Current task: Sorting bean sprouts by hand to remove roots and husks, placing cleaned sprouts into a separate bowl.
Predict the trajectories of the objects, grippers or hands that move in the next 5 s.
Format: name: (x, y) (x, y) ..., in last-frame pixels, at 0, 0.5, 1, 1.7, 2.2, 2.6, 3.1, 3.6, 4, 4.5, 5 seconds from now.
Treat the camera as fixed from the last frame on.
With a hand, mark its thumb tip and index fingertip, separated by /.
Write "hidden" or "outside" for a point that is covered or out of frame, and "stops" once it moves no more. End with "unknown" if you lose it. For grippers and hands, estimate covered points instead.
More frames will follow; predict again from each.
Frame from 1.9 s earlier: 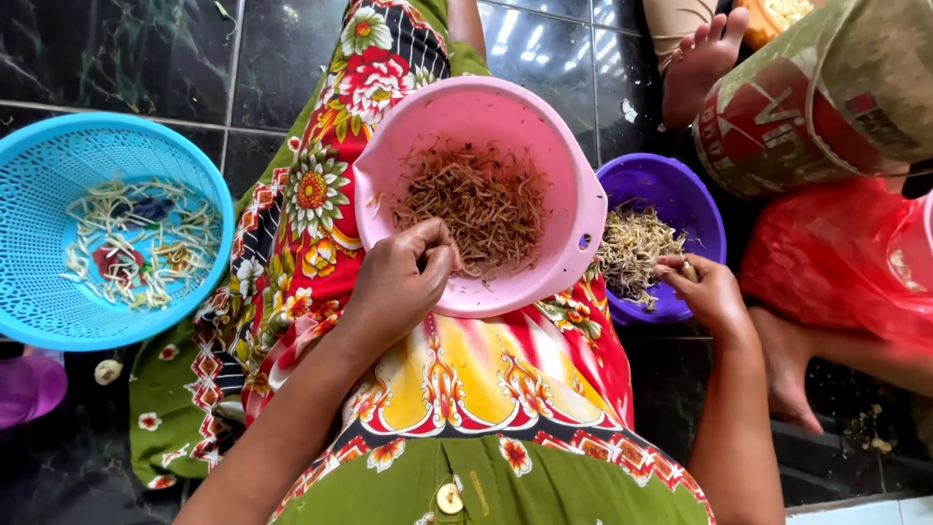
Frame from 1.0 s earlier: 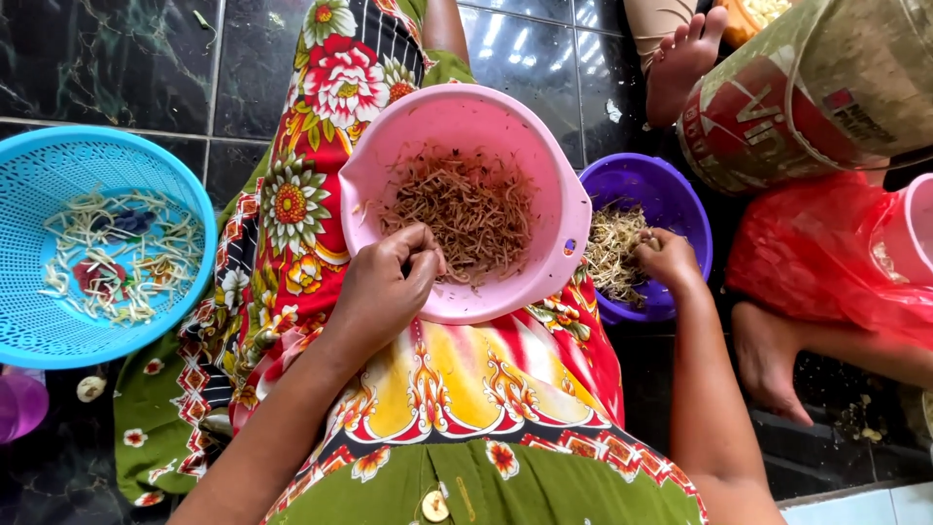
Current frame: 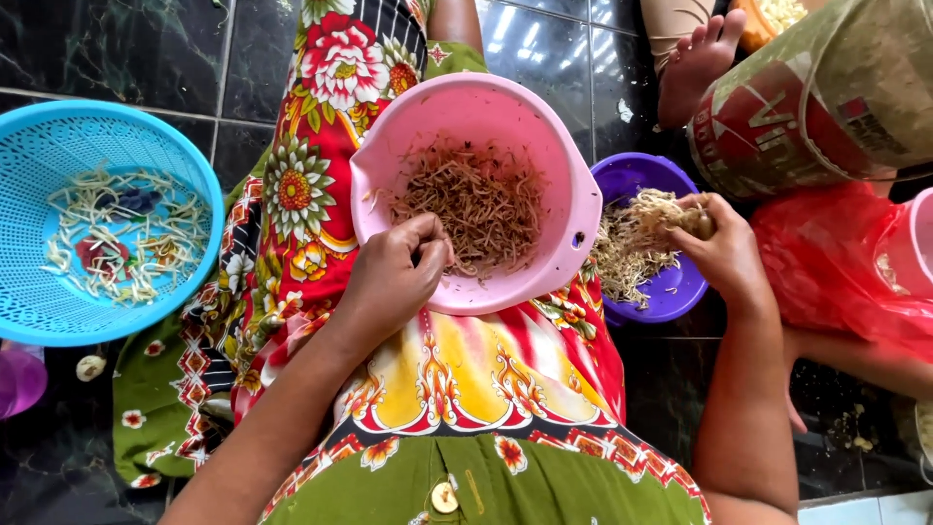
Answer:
small knife: (704, 223) (642, 219) (606, 226) (657, 234) (674, 257) (642, 230) (623, 215) (663, 232) (702, 248) (688, 255) (675, 261)
bunch of pale bean sprouts: (656, 222) (615, 253) (616, 266) (617, 257) (631, 260) (621, 259) (627, 262) (622, 273) (632, 258) (619, 259) (629, 256)
right hand: (663, 238)/(674, 211) (624, 237)/(630, 220) (593, 245)/(611, 222) (632, 252)/(644, 231) (655, 267)/(661, 250) (624, 238)/(630, 230) (611, 228)/(618, 223) (597, 253)/(602, 236) (665, 260)/(677, 250) (608, 255)/(606, 237) (659, 269)/(669, 260)

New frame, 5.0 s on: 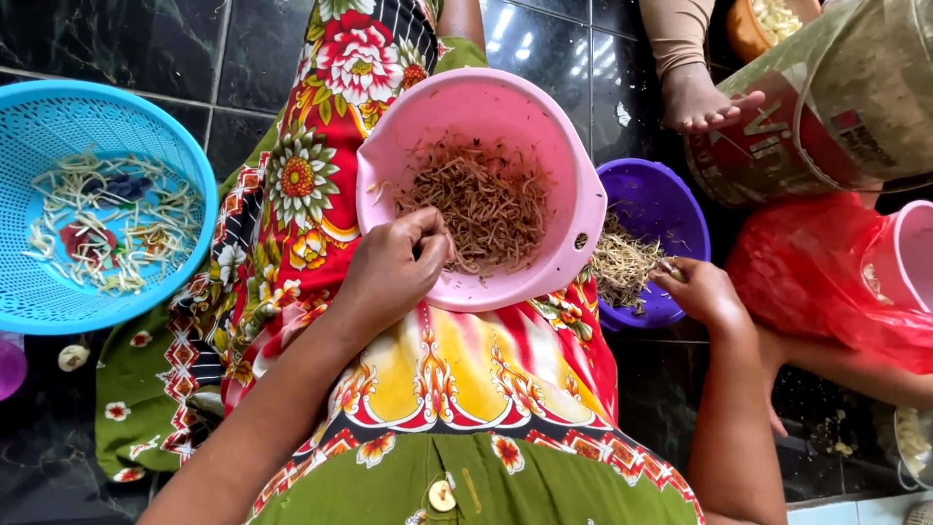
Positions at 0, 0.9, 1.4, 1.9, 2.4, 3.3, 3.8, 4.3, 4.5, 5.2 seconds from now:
small knife: (669, 270) (679, 241) (687, 239) (695, 236) (692, 237) (686, 239) (647, 254) (658, 251) (650, 230) (726, 266)
bunch of pale bean sprouts: (624, 262) (641, 246) (620, 257) (646, 241) (620, 251) (624, 251) (624, 247) (623, 248) (617, 256) (687, 256)
right hand: (653, 277)/(663, 269) (637, 251)/(654, 235) (610, 298)/(632, 253) (656, 252)/(669, 228) (593, 295)/(623, 266) (656, 245)/(666, 226) (641, 263)/(643, 264) (638, 249)/(649, 245) (624, 237)/(648, 211) (700, 262)/(698, 254)

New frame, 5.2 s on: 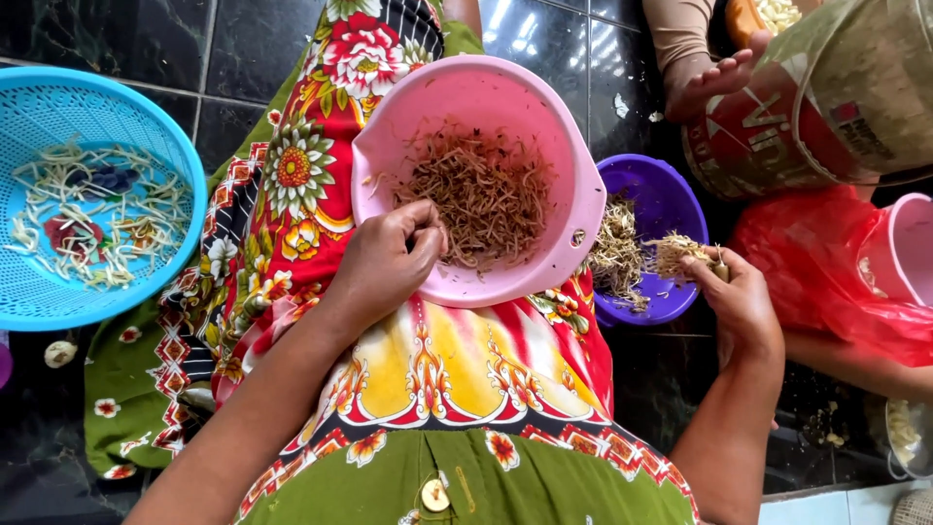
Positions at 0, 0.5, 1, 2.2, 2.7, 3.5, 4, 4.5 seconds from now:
small knife: (717, 267) (752, 269) outside (930, 385) (716, 255) (787, 285) (699, 363) (721, 360)
bunch of pale bean sprouts: (679, 257) (732, 260) (921, 342) (904, 376) (621, 253) stops
right hand: (691, 263)/(690, 255) (730, 255)/(732, 245) (909, 329)/(912, 329) (904, 361)/(907, 361) (695, 255)/(704, 232) (755, 277)/(744, 272) (679, 363)/(686, 358) (701, 351)/(709, 353)

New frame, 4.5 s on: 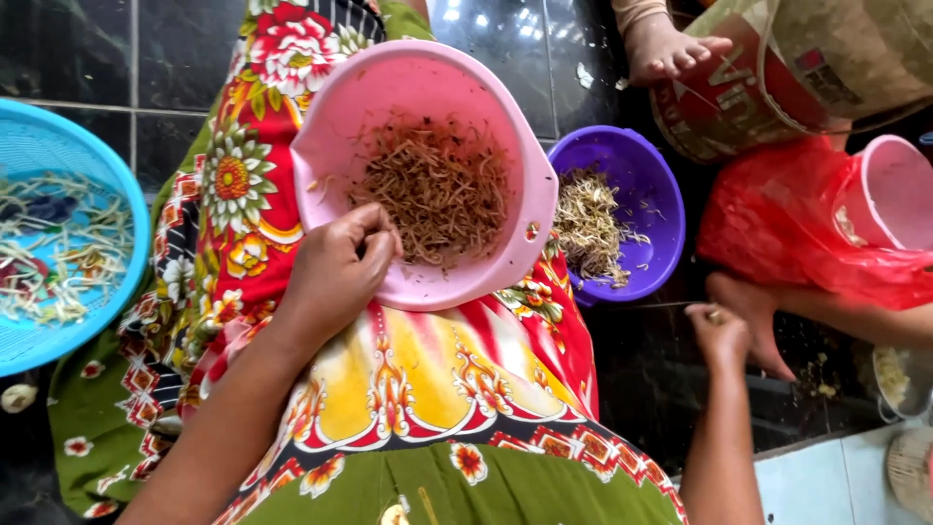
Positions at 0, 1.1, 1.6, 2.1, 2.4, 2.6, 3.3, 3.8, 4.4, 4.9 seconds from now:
small knife: (714, 315) (637, 221) (765, 183) (737, 195) (707, 198) (660, 204) (683, 211) hidden hidden (581, 199)
bunch of pale bean sprouts: (590, 226) (612, 239) (761, 186) (738, 201) (706, 207) (592, 249) stops
left hand: (383, 244)/(398, 256) (388, 252)/(399, 263) (390, 254)/(400, 266) (392, 256)/(401, 268) (390, 256)/(402, 269) (388, 253)/(399, 264) (393, 256)/(403, 265) (390, 260)/(401, 269) (400, 259)/(407, 268) (407, 263)/(415, 275)
right hand: (693, 308)/(701, 309) (624, 240)/(631, 222) (718, 205)/(747, 167) (696, 220)/(726, 179) (668, 220)/(689, 187) (639, 221)/(651, 190) (652, 212)/(651, 206) (635, 248)/(633, 230) (610, 224)/(621, 210) (530, 212)/(536, 149)

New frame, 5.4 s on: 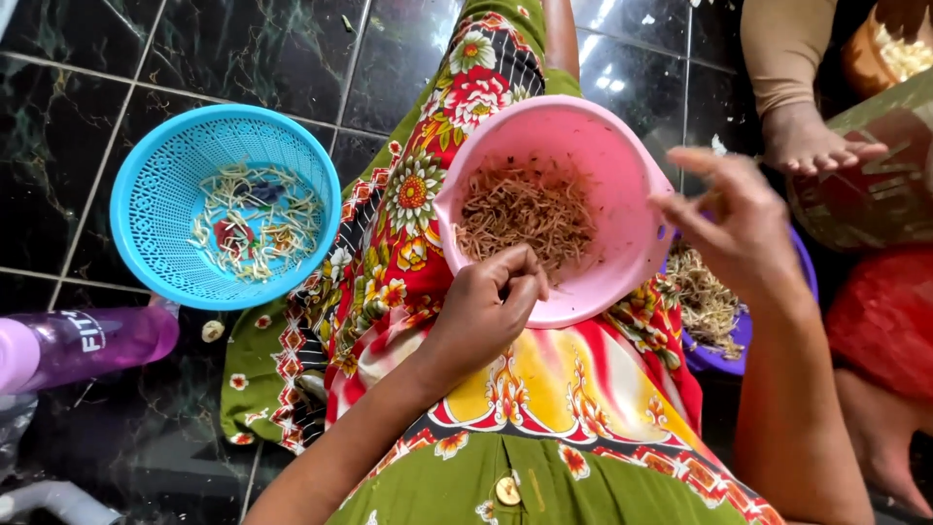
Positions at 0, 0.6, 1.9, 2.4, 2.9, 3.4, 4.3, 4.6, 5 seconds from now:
small knife: hidden hidden (596, 192) (492, 201) (614, 189) (565, 202) (600, 202) (596, 198) (566, 205)
left hand: (530, 288)/(541, 301) (529, 290)/(547, 305) (532, 298)/(547, 317) (539, 305)/(550, 321) (550, 316)/(549, 328) (552, 322)/(554, 332) stops
right hand: (664, 201)/(676, 160) (543, 269)/(545, 269) (600, 212)/(601, 195) (509, 213)/(508, 205) (614, 215)/(614, 184) (572, 227)/(574, 208) (600, 227)/(595, 188) (596, 225)/(601, 203) (571, 224)/(579, 209)

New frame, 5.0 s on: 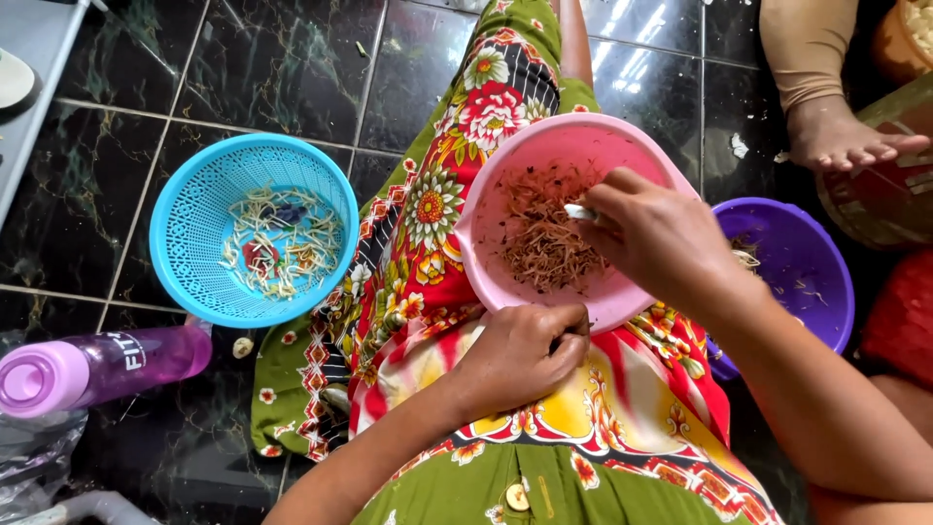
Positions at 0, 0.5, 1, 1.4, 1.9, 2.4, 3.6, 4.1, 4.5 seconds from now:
small knife: (580, 213) (570, 218) (617, 235) (614, 216) (561, 223) hidden hidden hidden hidden
left hand: (569, 339)/(574, 343) (566, 335)/(580, 333) (568, 337)/(572, 340) (571, 339)/(571, 345) (576, 344)/(579, 341) (580, 346)/(572, 351) (591, 354)/(580, 359) (586, 352)/(582, 338) (579, 348)/(572, 350)
right hand: (586, 232)/(594, 216) (578, 240)/(590, 223) (588, 256)/(603, 246) (590, 247)/(588, 237) (574, 251)/(572, 220) (559, 244)/(550, 223) (457, 283)/(460, 296) (453, 287)/(458, 297) (588, 236)/(569, 202)

